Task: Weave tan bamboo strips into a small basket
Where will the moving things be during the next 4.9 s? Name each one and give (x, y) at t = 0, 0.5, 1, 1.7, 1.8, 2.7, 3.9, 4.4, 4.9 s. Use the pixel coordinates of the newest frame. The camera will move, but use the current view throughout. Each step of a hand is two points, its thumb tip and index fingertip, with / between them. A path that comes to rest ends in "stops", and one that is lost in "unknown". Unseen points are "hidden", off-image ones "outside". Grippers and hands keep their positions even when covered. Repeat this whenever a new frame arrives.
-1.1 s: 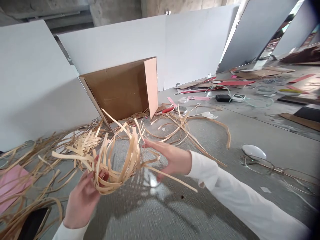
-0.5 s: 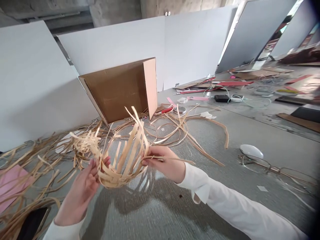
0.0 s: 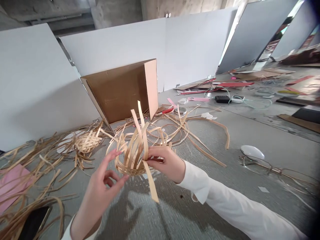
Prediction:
partly woven bamboo basket with long upright strips: (133, 155) (129, 157) (129, 153) (136, 154) (136, 154) (140, 156) (141, 160) (136, 159) (137, 158)
left hand: (126, 172)/(117, 150) (127, 166)/(124, 161) (127, 166)/(128, 166) (135, 168)/(136, 169) (135, 167)/(135, 168) (139, 170)/(138, 172) (139, 175)/(142, 173) (137, 171)/(139, 172) (138, 171)/(139, 170)
right hand: (144, 161)/(142, 164) (153, 145)/(144, 147) (144, 172)/(137, 152) (140, 162)/(141, 162) (139, 163)/(140, 162) (139, 164)/(145, 162) (140, 171)/(144, 167) (135, 176)/(137, 161) (136, 176)/(139, 177)

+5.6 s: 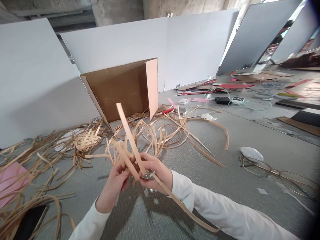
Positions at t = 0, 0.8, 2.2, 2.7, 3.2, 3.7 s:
right hand: (139, 181)/(138, 181) (138, 164)/(139, 162) (135, 173)/(136, 168) (136, 168)/(136, 169) (140, 165)/(141, 168) (137, 169)/(140, 165)

